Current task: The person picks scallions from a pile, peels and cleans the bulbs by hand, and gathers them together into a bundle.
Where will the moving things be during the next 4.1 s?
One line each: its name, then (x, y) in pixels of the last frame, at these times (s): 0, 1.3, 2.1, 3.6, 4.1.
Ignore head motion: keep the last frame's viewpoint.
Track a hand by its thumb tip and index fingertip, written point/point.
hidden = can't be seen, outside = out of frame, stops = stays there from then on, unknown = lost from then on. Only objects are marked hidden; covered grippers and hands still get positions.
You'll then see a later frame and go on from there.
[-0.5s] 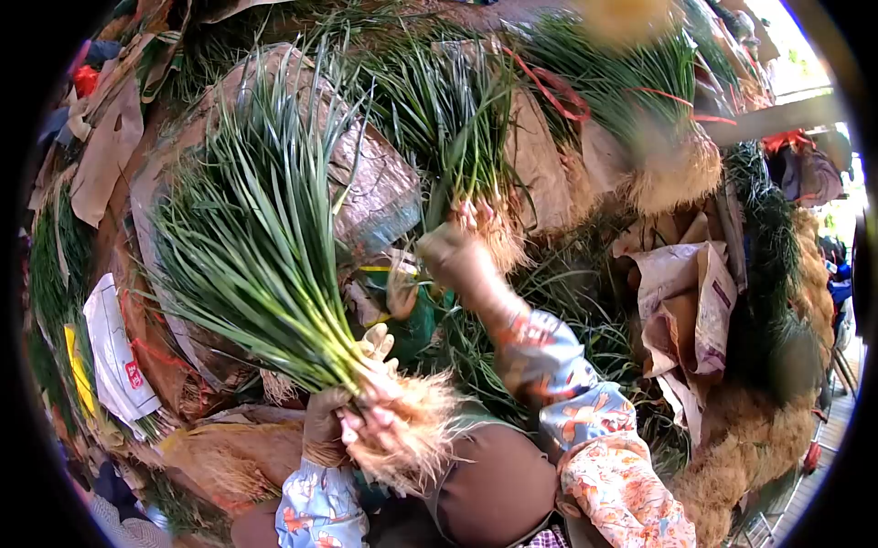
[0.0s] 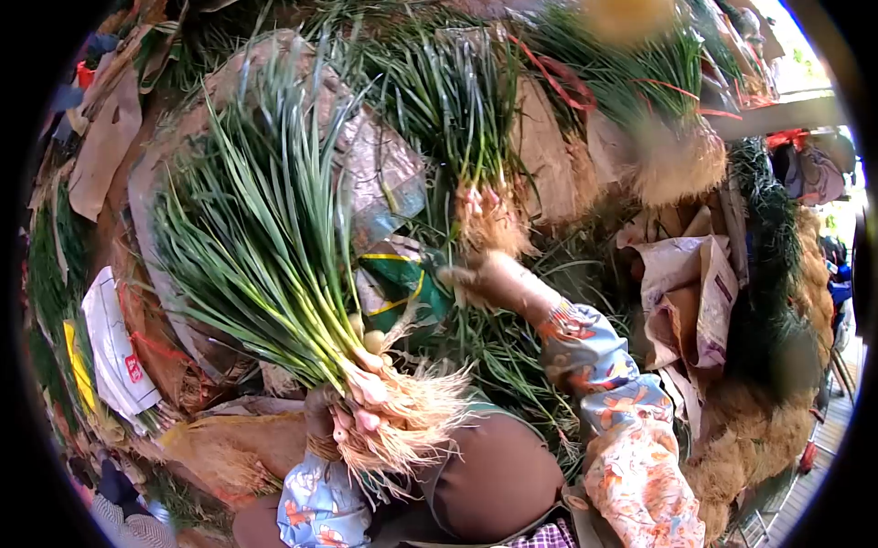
bunch of scallions: (299, 288) (312, 295) (310, 309) (283, 333) outside
left hand: (330, 394)/(361, 367) (367, 381)/(393, 366) (346, 390)/(379, 390) (319, 418)/(360, 368) outside
right hand: (448, 250)/(461, 260) (367, 288)/(382, 281) (374, 295)/(378, 308) (483, 306)/(486, 273) outside

